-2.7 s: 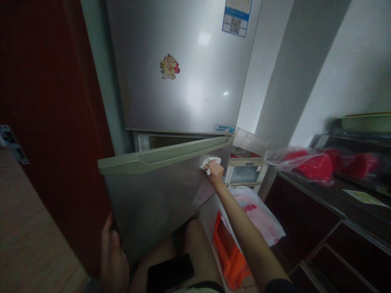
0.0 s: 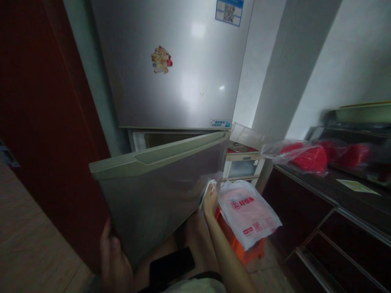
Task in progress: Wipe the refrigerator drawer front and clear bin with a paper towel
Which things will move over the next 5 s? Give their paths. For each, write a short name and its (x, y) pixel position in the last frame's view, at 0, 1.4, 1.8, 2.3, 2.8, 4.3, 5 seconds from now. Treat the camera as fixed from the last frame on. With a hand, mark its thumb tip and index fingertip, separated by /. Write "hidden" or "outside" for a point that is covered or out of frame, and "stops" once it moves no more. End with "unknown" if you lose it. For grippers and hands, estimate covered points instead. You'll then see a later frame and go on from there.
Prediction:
white paper towel: (209, 189) (219, 162) (223, 148) (219, 177) (218, 154) (202, 171) (193, 183)
right hand: (212, 184)/(207, 183) (223, 148)/(224, 149) (225, 145)/(222, 146) (221, 170)/(224, 170) (225, 141)/(220, 146) (202, 171)/(196, 171) (193, 186)/(193, 191)

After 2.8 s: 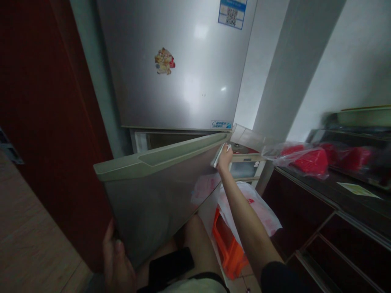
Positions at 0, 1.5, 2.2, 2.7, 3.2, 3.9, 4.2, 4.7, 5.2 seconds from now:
white paper towel: (219, 155) (203, 172) (194, 184) (217, 178) (172, 212) (206, 190) (213, 185) (181, 219) (203, 211)
right hand: (226, 142)/(221, 148) (203, 172)/(197, 172) (194, 186)/(193, 192) (218, 173)/(216, 175) (170, 218)/(165, 221) (205, 191)/(204, 192) (216, 186)/(211, 185) (182, 218)/(176, 224) (214, 200)/(209, 206)

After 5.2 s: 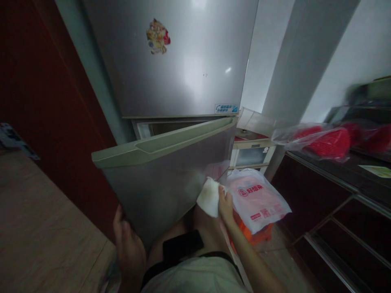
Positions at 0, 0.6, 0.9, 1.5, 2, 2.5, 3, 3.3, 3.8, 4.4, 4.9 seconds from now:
white paper towel: (210, 197) (236, 180) (234, 179) (232, 175) (221, 168) (219, 169) (186, 173) (169, 198) (206, 170) (213, 177) (167, 198)
left hand: (128, 218)/(126, 204) (128, 218)/(125, 203) (127, 219)/(124, 203) (130, 217)/(125, 203) (128, 219)/(125, 203) (128, 219)/(125, 204) (127, 219)/(123, 204) (124, 216)/(122, 201) (124, 212)/(122, 197) (124, 212)/(121, 199) (124, 219)/(123, 204)
right hand: (220, 186)/(216, 192) (246, 168)/(240, 177) (235, 167)/(236, 170) (234, 170)/(232, 171) (223, 166)/(219, 168) (223, 164)/(220, 170) (178, 182)/(175, 184) (163, 203)/(168, 206) (203, 174)/(204, 177) (215, 177)/(209, 177) (163, 214)/(155, 211)

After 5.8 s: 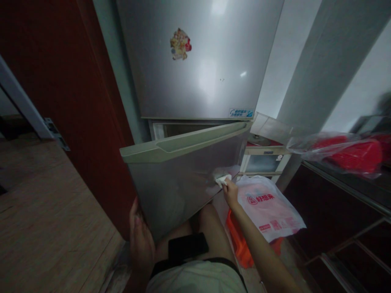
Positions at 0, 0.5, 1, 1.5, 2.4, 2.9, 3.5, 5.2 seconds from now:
white paper towel: (224, 180) (227, 170) (192, 170) (235, 162) (159, 161) (156, 218) (173, 212) (158, 196)
silver fridge door with green trim: (185, 176) (185, 176) (185, 176) (186, 176) (187, 177) (189, 173) (190, 170) (187, 177)
left hand: (136, 213)/(138, 197) (139, 213)/(137, 199) (138, 214)/(138, 199) (139, 216)/(137, 199) (132, 215)/(139, 198) (122, 209)/(140, 195) (123, 200)/(137, 186) (139, 216)/(144, 204)
right hand: (222, 182)/(220, 185) (232, 165)/(224, 167) (188, 180)/(185, 180) (235, 163)/(230, 166) (146, 177)/(148, 177) (152, 224)/(155, 228) (169, 221)/(174, 220) (155, 200)/(160, 205)

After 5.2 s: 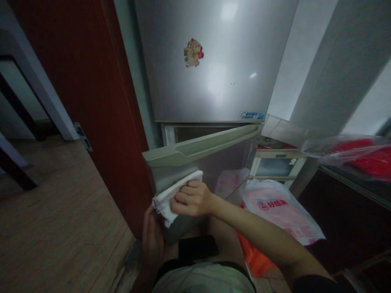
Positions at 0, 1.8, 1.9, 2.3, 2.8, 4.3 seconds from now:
white paper towel: (173, 195) (231, 174) (228, 176) (212, 184) (180, 221) (173, 237)
left hand: (155, 213)/(158, 203) (146, 211)/(154, 200) (146, 210)/(154, 199) (146, 211)/(154, 201) (140, 212)/(153, 201) (139, 212)/(154, 199)
right hand: (170, 199)/(175, 203) (228, 178)/(226, 183) unknown

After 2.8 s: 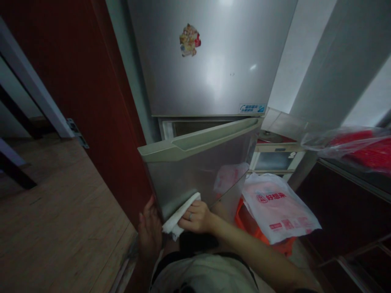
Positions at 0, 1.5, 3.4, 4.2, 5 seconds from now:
white paper towel: (180, 216) (174, 232) (176, 162) (179, 223) (160, 164)
left hand: (139, 209)/(152, 197) (138, 208)/(153, 195) (148, 217)/(158, 205) (144, 208)/(158, 194) (145, 208)/(156, 198)
right hand: (178, 219)/(182, 223) (167, 239)/(169, 239) (165, 179)/(165, 181) (186, 222)/(189, 222) (150, 177)/(155, 185)

